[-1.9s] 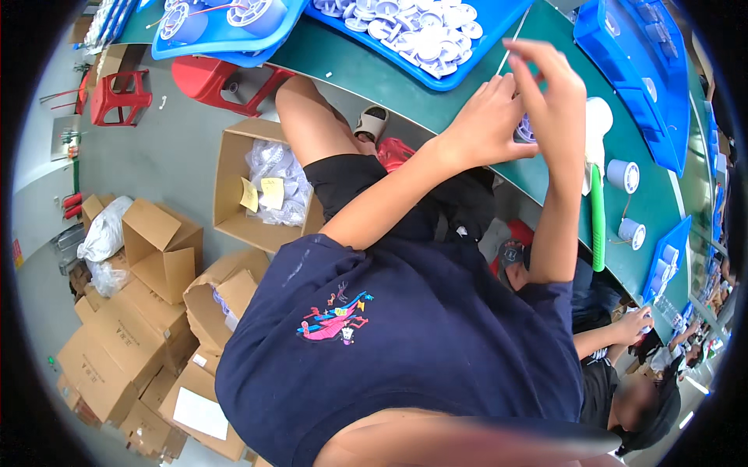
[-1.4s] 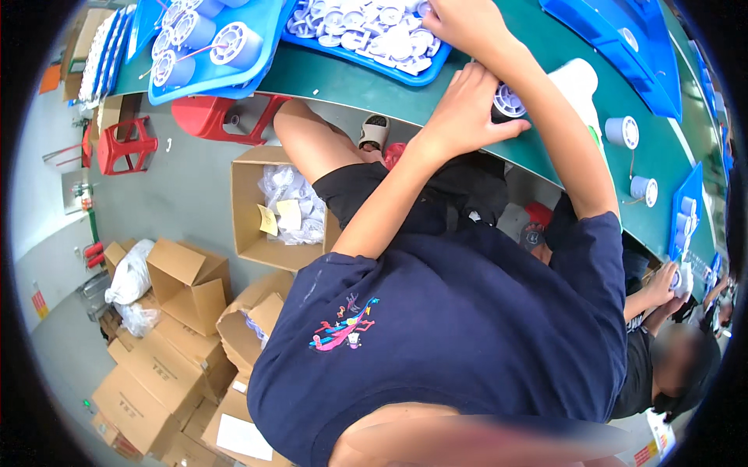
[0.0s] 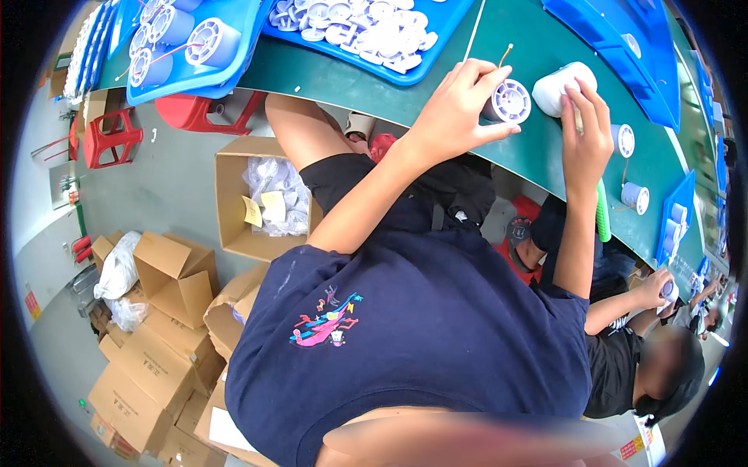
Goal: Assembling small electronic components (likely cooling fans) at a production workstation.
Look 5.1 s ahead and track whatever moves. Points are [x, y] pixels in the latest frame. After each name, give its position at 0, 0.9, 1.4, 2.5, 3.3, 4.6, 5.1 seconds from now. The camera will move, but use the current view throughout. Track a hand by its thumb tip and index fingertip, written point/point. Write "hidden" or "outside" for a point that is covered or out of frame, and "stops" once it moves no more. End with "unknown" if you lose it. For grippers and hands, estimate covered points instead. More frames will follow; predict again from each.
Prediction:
white-headed mallet with green handle: [568, 93] [568, 93] [568, 93] [568, 93] [568, 93] [578, 112] [567, 126]
small white round cap: hidden [517, 95] [514, 93] [509, 94] stops
white slotted plastic ring: hidden hidden hidden [545, 16] [543, 88] hidden hidden
left hand: [512, 132]/[508, 72] [502, 120]/[507, 73] [505, 117]/[504, 71] [511, 120]/[494, 71] [502, 121]/[498, 62] [511, 124]/[501, 63] [511, 119]/[503, 65]
right hand: [565, 99]/[571, 86] [518, 112]/[524, 94] [516, 111]/[518, 93] [535, 33]/[544, 25] [535, 107]/[556, 83] [568, 114]/[590, 95] [551, 119]/[555, 103]

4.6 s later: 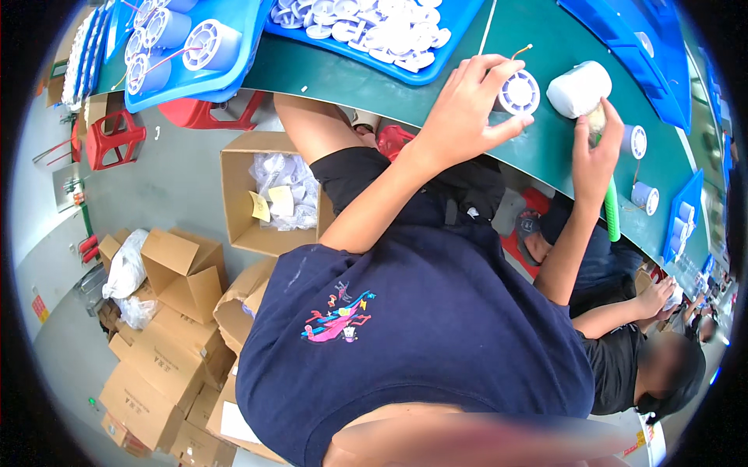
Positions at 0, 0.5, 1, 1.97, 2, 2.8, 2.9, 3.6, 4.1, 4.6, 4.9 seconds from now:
white-headed mallet with green handle: [594, 117] [583, 131] [580, 153] [571, 141] [581, 147] [572, 140] [587, 152] [585, 165] [567, 146] [602, 157] [588, 133]
left hand: [525, 125]/[516, 63] [524, 121]/[517, 65] [531, 126]/[517, 54] [523, 116]/[506, 53] [524, 117]/[507, 53] [523, 119]/[508, 50] [521, 118]/[508, 51] [523, 122]/[513, 59] [519, 122]/[511, 55] stops
right hand: [581, 115]/[604, 96] [564, 120]/[569, 103] [570, 132]/[556, 132] [550, 129]/[547, 121] [559, 133]/[553, 122] [553, 131]/[548, 133] [565, 134]/[558, 137] [555, 138]/[549, 151] [549, 136]/[543, 147] [575, 133]/[566, 144] [565, 121]/[558, 131]

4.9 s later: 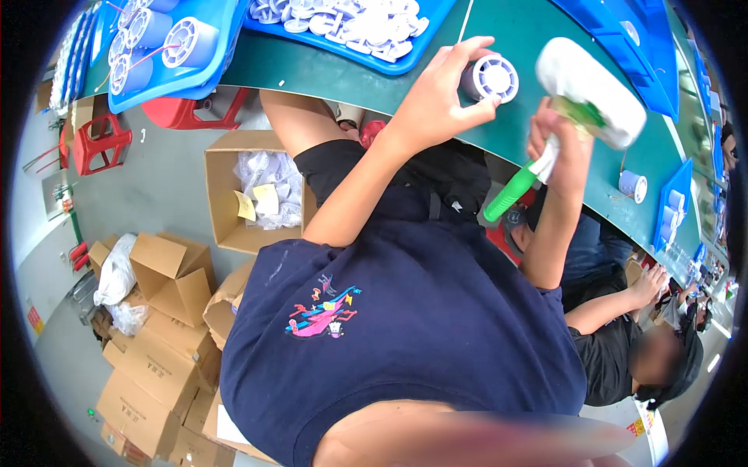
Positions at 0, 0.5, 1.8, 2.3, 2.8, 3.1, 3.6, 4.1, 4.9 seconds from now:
white-headed mallet with green handle: [573, 119] [559, 129] [553, 113] stops
white cylindrical fan housing with wire: [492, 79] [492, 77] [615, 107] stops
white cylindrical fan housing with wire: hidden hidden [587, 7] outside outside outside outside outside outside
left hand: [495, 104]/[487, 41] [490, 100]/[486, 50] [583, 1]/outside outside outside outside outside outside outside
right hand: [548, 108]/[542, 118] [538, 127]/[537, 130] [640, 73]/[651, 67] [653, 74]/[653, 72] [624, 53]/[634, 55] [629, 49]/[637, 44] [636, 46]/[648, 49] [629, 41]/[641, 42] [618, 21]/[620, 19]

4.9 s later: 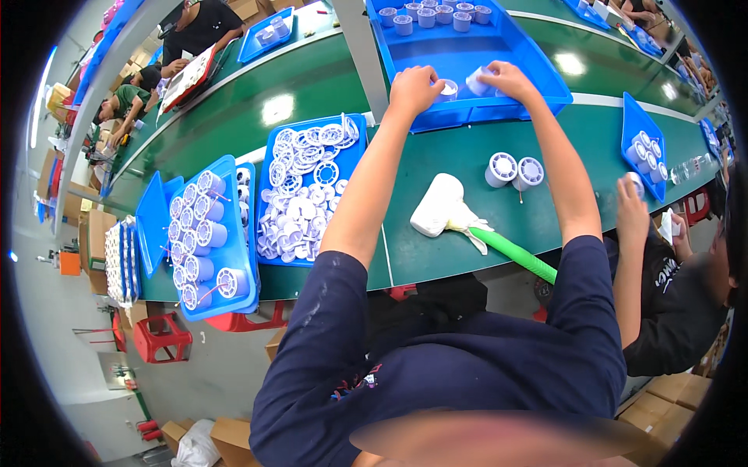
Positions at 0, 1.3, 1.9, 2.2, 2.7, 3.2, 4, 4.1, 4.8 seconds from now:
white cylindrical fan housing with wire: [479, 81] [464, 84] [465, 78] stops
white cylindrical fan housing with wire: hidden hidden hidden hidden [427, 47] [444, 60] [432, 85] [432, 85] [461, 86]
left hand: [441, 82]/[430, 81] [411, 70]/[413, 65] [421, 101]/[433, 86] [421, 91]/[424, 87] [420, 51]/[418, 47] [438, 62]/[442, 58] [418, 62]/[419, 63] [418, 63]/[420, 65] [428, 78]/[437, 69]
right hand: [479, 79]/[483, 71] [459, 83]/[472, 79] [466, 65]/[480, 64] [472, 59]/[490, 55] [444, 63]/[460, 30] [434, 63]/[438, 36] [429, 102]/[424, 72] [430, 102]/[425, 73] [493, 77]/[492, 64]

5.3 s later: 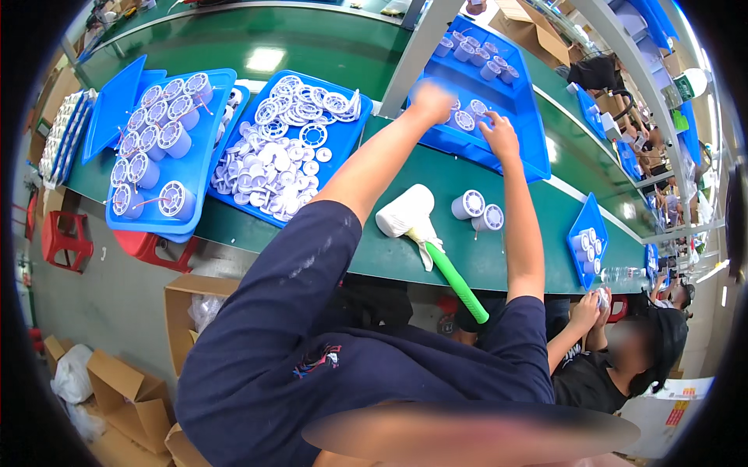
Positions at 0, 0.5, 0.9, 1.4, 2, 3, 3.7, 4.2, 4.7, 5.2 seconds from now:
white-headed mallet with green handle: [422, 231] [422, 231] [422, 231] [422, 231] [422, 231] [422, 231] [422, 231] [422, 231] [404, 218] [425, 222]
white cylindrical fan housing with wire: [452, 105] [453, 107] [456, 109] [470, 86] [387, 144] [379, 165] stops
white cylindrical fan housing with wire: [477, 110] [475, 109] [470, 115] [480, 99] [476, 153] hidden [421, 146] stops
white cylindrical fan housing with wire: [463, 121] [465, 122] [461, 125] [466, 113] [442, 166] [407, 170] stops
white cylindrical fan housing with wire: hidden [445, 120] [442, 120] [451, 104] [361, 166] [376, 191] [376, 191] [376, 191] [372, 191] [368, 202]
left hand: [444, 112]/[447, 99] [443, 120]/[445, 106] [442, 117]/[448, 108] [458, 89]/[458, 87] [364, 158]/[377, 140] outside [182, 363]/[202, 376] [360, 223]/[339, 189] [370, 203]/[351, 173] [357, 218]/[355, 186]
right hand: [478, 122]/[487, 111] [466, 120]/[476, 109] [468, 119]/[472, 113] [475, 106]/[480, 101] [458, 165]/[473, 150] [423, 191]/[427, 187] [394, 191]/[401, 190] [386, 197]/[389, 196] [400, 195]/[400, 192] [373, 222]/[374, 201]

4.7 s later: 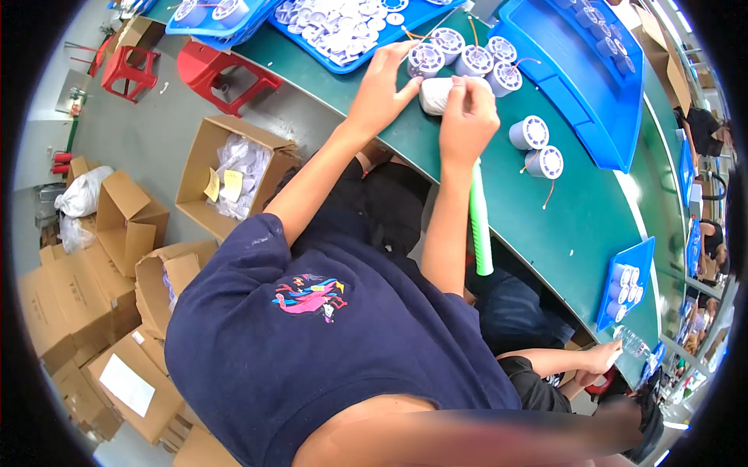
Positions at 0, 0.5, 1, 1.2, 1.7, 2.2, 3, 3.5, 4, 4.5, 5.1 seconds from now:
white-headed mallet with green handle: [450, 107] [466, 117] stops
white cylindrical fan housing with wire: [424, 60] [416, 70] [416, 69] [404, 67] [430, 69] [402, 89] [398, 99] [395, 95] [402, 102] stops
small white round cap: hidden hidden hidden hidden hidden [407, 93] [418, 107] [411, 102] [413, 108] stops
white slotted plastic ring: hidden hidden hidden hidden hidden hidden hidden hidden hidden [417, 10] [484, 100]
left hand: [421, 80]/[412, 41] [399, 87]/[411, 54] [390, 99]/[384, 57] [398, 121]/[382, 61] [433, 86]/[421, 56] [406, 116]/[407, 72] [396, 126]/[409, 85] [396, 125]/[405, 83] [406, 131]/[405, 84] stops
right hand: [455, 81]/[457, 80] [415, 98]/[425, 75] [405, 82]/[428, 74] [408, 77]/[420, 54] [372, 57]/[372, 45] [415, 93]/[417, 83] [414, 118]/[426, 97] [407, 115]/[416, 98] [412, 21]/[411, 10] [409, 16]/[419, 9] [486, 103]/[489, 87]

